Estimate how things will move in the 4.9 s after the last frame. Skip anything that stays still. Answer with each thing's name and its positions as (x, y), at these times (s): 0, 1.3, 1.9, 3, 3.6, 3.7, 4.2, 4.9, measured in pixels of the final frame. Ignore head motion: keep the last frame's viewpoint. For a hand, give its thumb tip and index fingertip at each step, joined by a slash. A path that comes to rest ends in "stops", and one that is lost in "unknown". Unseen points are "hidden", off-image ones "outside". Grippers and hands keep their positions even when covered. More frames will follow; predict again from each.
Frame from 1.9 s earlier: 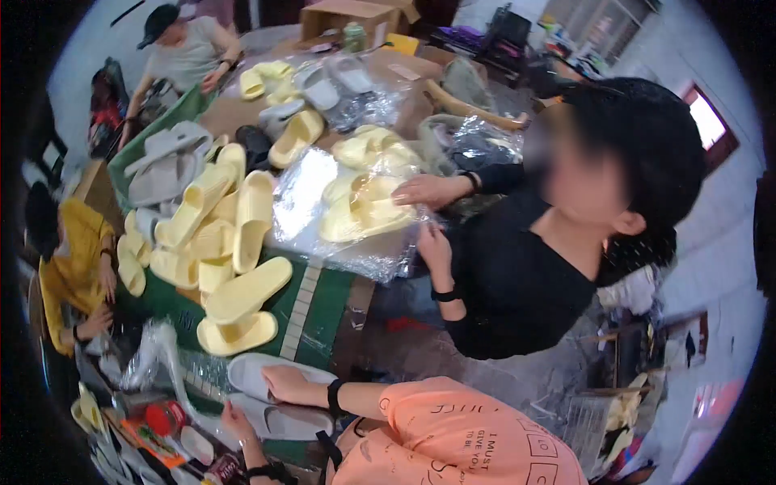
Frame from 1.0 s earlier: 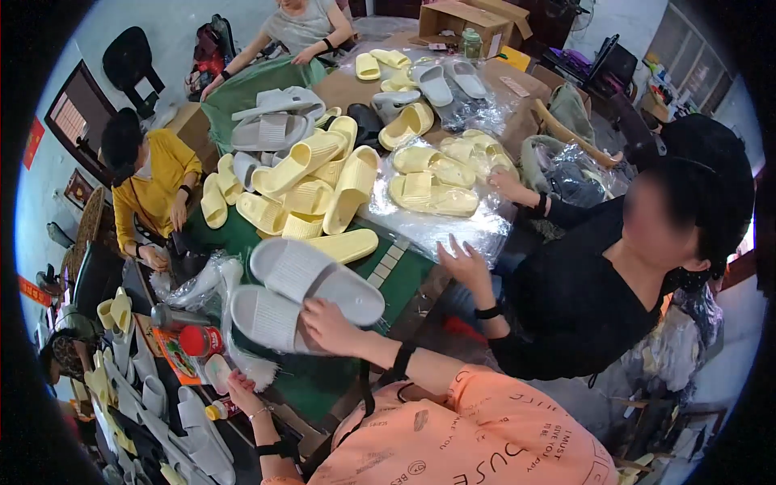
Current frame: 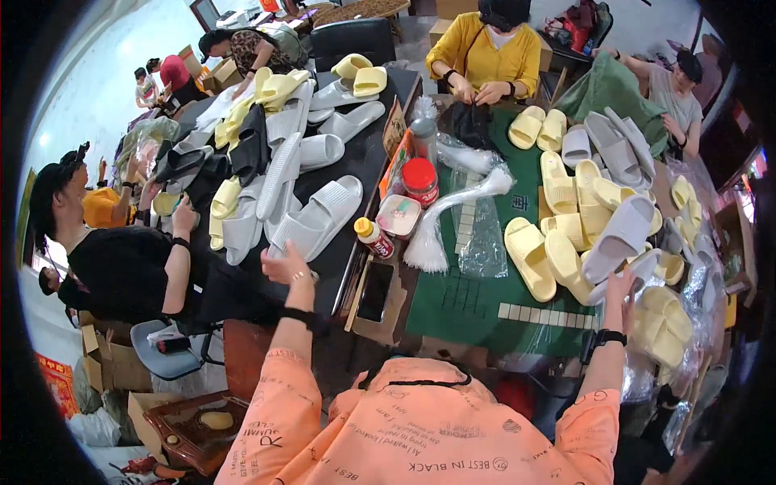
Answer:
pair of gray slippers: (622, 249) (629, 332) stops
gray slipper: (318, 218) (465, 277) (451, 295) (459, 297) stops
gray slipper: hidden (578, 295) (504, 311) (510, 311) stops
bunch of thin clear plastic ties: hidden (527, 324) (519, 317) (539, 336) (524, 333) (525, 335) (538, 331) (548, 332)
left hand: (288, 240)/(267, 246) (411, 286)/(419, 281) (441, 257)/(440, 241) (525, 344)/(522, 350) (526, 381)/(522, 383) (522, 390)/(517, 392) (500, 345)/(501, 350) (477, 315)/(475, 314)
right hand: (612, 275)/(628, 264) (531, 308)/(537, 291) (507, 320)/(516, 314) (530, 351)/(526, 354) (539, 301)/(539, 303) (539, 303)/(537, 300) (557, 310)/(555, 310) (477, 332)/(470, 336)

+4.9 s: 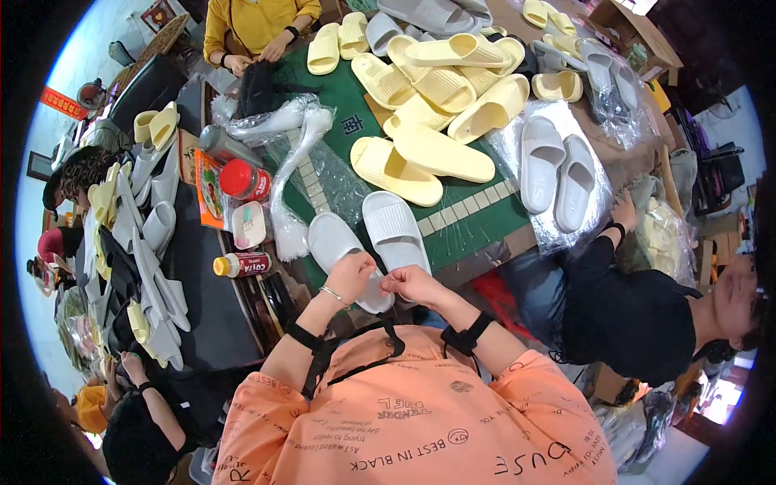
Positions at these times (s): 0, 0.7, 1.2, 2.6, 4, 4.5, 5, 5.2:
gray slipper: (339, 252) (351, 261) (351, 260) (361, 271) stops
left hand: (371, 266)/(369, 266) (331, 236)/(328, 235) (314, 218)/(318, 213) (374, 211)/(372, 205) (356, 209)/(359, 206) (376, 210)/(378, 211) (362, 219)/(362, 221) (359, 218)/(354, 223)
right hand: (384, 281)/(382, 288) (344, 257)/(344, 256) (355, 273)/(351, 264) (404, 255)/(398, 252) (398, 284)/(390, 278) (403, 260)/(398, 263) (392, 244)/(389, 226) (401, 209)/(405, 195)

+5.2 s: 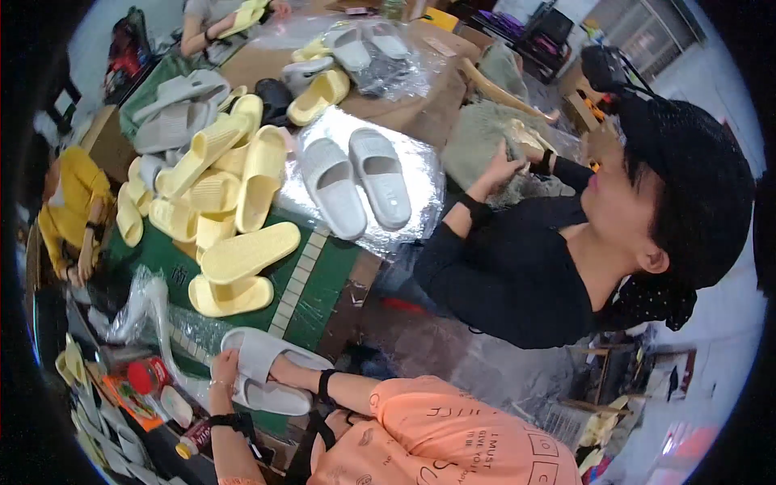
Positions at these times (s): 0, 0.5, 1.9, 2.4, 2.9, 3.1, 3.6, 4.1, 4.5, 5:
gray slipper: (267, 394) (267, 394) (255, 408) (248, 418) (261, 416) stops
gray slipper: (273, 355) (266, 361) (233, 344) (233, 359) (247, 359) stops
left hand: (234, 349)/(236, 354) (238, 367)/(239, 368) (212, 368)/(218, 365) (177, 376)/(192, 356) (188, 379)/(191, 363) (205, 378)/(206, 370) (208, 371)/(210, 365) (210, 376)/(211, 368) (206, 380)/(206, 372) (205, 384)/(210, 380)
right hand: (250, 325)/(246, 310) (251, 327)/(245, 317) (224, 372)/(219, 368) (216, 374)/(217, 375) (214, 397)/(209, 395) (214, 380)/(212, 378) (224, 369)/(224, 367) (223, 376)/(222, 371) (221, 379)/(220, 376) (219, 387)/(220, 385)

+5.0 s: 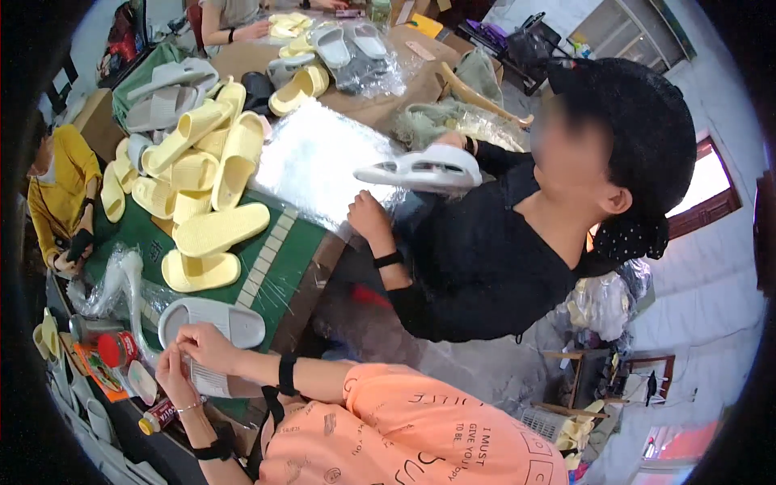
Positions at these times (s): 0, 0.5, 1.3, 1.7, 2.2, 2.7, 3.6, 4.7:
gray slipper: (221, 381) (217, 377) (183, 211) (203, 175) (221, 172) (196, 186) stops
gray slipper: (213, 324) (210, 323) (212, 147) (245, 134) (256, 139) (245, 168) stops
gray slipper: hidden hidden hidden hidden hidden outside hidden (218, 274)
left hand: (170, 347)/(176, 344) (176, 346)/(181, 346) (157, 396)/(151, 385) (166, 421)/(159, 412) (171, 440)/(166, 434) unknown
right hand: (182, 347)/(183, 345) (240, 364)/(226, 337) (206, 189)/(213, 189) (226, 180)/(235, 151) (271, 184)/(277, 165) (264, 305)/(255, 290) (261, 347)/(257, 340) (240, 317)/(233, 299)

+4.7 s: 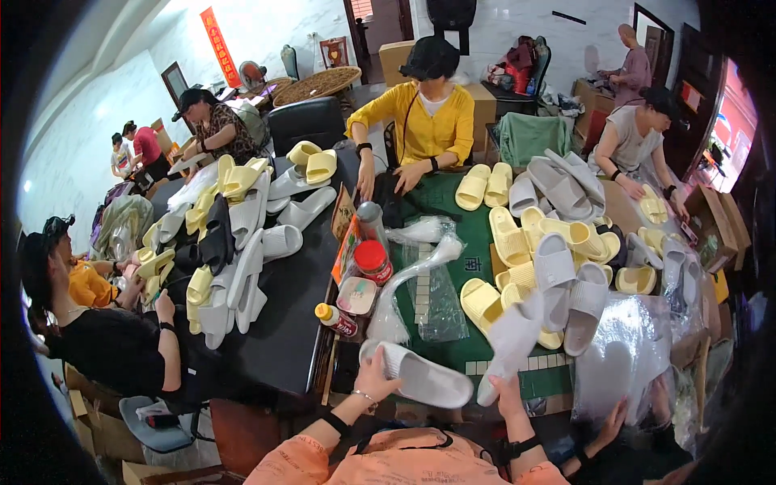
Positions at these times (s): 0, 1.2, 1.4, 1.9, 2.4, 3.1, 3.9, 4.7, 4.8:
gray slipper: (512, 343) (462, 365) stops
bunch of thin clear plastic ties: (517, 389) (517, 389) (514, 387) (506, 382) (503, 383) (494, 380) (493, 380) (500, 384) (500, 385)
left hand: (398, 383)/(379, 350) (451, 412)/(463, 399) (448, 411)/(457, 402) (485, 392)/(486, 393) (490, 382)/(489, 385) (484, 388)/(480, 376) (485, 386)/(483, 393) (478, 427)/(477, 430) (469, 430)/(468, 434)
right hand: (493, 378)/(497, 363) (498, 396)/(506, 394) (500, 389)/(502, 389) (497, 387)/(498, 390) (499, 386)/(499, 388) (494, 382)/(500, 383) (493, 380)/(490, 381) (512, 346)/(515, 351) (513, 345)/(517, 350)

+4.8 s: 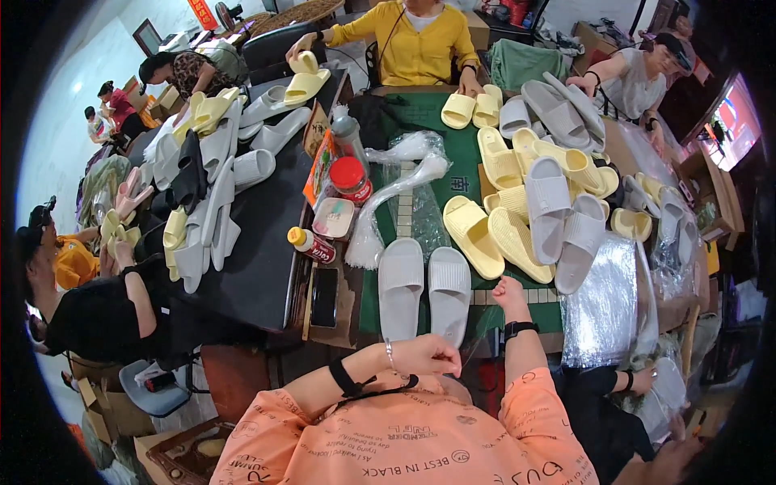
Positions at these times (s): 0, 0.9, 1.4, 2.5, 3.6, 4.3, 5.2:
bunch of thin clear plastic ties: (489, 318) (509, 317) stops
left hand: (455, 368)/(453, 373) (399, 303)/(401, 299) (410, 265)/(407, 264) (436, 256)/(433, 257) (431, 240)/(432, 244) (436, 247)/(432, 245) (425, 252)/(428, 253)
right hand: (503, 275)/(507, 281) (422, 322)/(416, 324) (406, 299)/(402, 304) (444, 303)/(439, 312) (445, 307)/(443, 304) (432, 261)/(430, 261) (436, 262)/(434, 257)

